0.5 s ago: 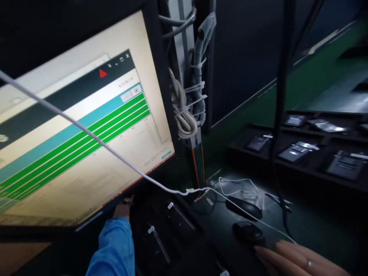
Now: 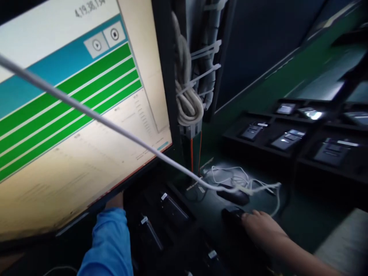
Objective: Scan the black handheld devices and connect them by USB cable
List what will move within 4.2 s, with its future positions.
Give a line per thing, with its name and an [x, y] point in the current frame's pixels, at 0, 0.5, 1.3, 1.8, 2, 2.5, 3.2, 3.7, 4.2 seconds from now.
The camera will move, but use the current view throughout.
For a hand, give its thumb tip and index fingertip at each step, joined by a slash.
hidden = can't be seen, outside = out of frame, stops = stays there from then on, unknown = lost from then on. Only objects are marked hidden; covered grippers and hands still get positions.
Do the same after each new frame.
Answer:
black barcode scanner: [233, 219] [229, 216] outside outside outside [249, 266] [220, 218] [223, 220] [223, 220]
black handheld device: [214, 261] [215, 261] [211, 252] [209, 256] [207, 257] [208, 262] outside outside outside
white USB cable: [201, 182] [201, 182] [201, 182] [201, 182] [201, 182] [201, 182] [201, 182] [223, 257] [224, 231]
right hand: [247, 219]/[248, 228] [245, 233]/[238, 208] outside outside outside outside/[257, 270] [234, 265]/[233, 255] outside outside

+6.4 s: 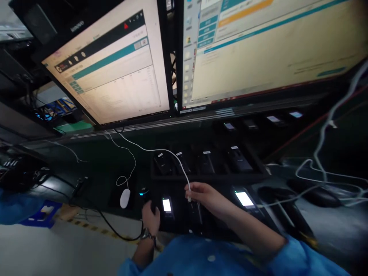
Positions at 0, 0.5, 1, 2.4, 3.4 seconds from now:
black scanner with blue light: [145, 197] [172, 198] [196, 202] [145, 197] [145, 197]
black handheld device: [195, 212] [195, 212] [195, 212] hidden [171, 227]
white USB cable: [158, 150] [168, 151] [172, 150] [158, 158] [148, 161]
left hand: [157, 207]/[151, 200] [176, 204]/[174, 204] [199, 209]/[194, 207] [190, 213]/[191, 207] [166, 216]/[179, 230]
right hand: [185, 191]/[185, 191] [203, 194]/[197, 189] [219, 189]/[208, 185] [197, 206]/[200, 209] [183, 225]/[184, 232]

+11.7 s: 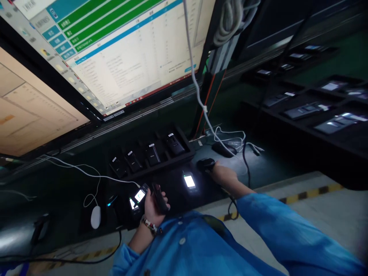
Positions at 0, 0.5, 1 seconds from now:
white USB cable: [205, 110] [211, 130] [199, 117]
left hand: [151, 188]/[160, 190] [154, 193]/[167, 195] [152, 193]/[165, 190]
right hand: [208, 169]/[217, 165] [179, 203]/[174, 205] [175, 205]/[166, 205]

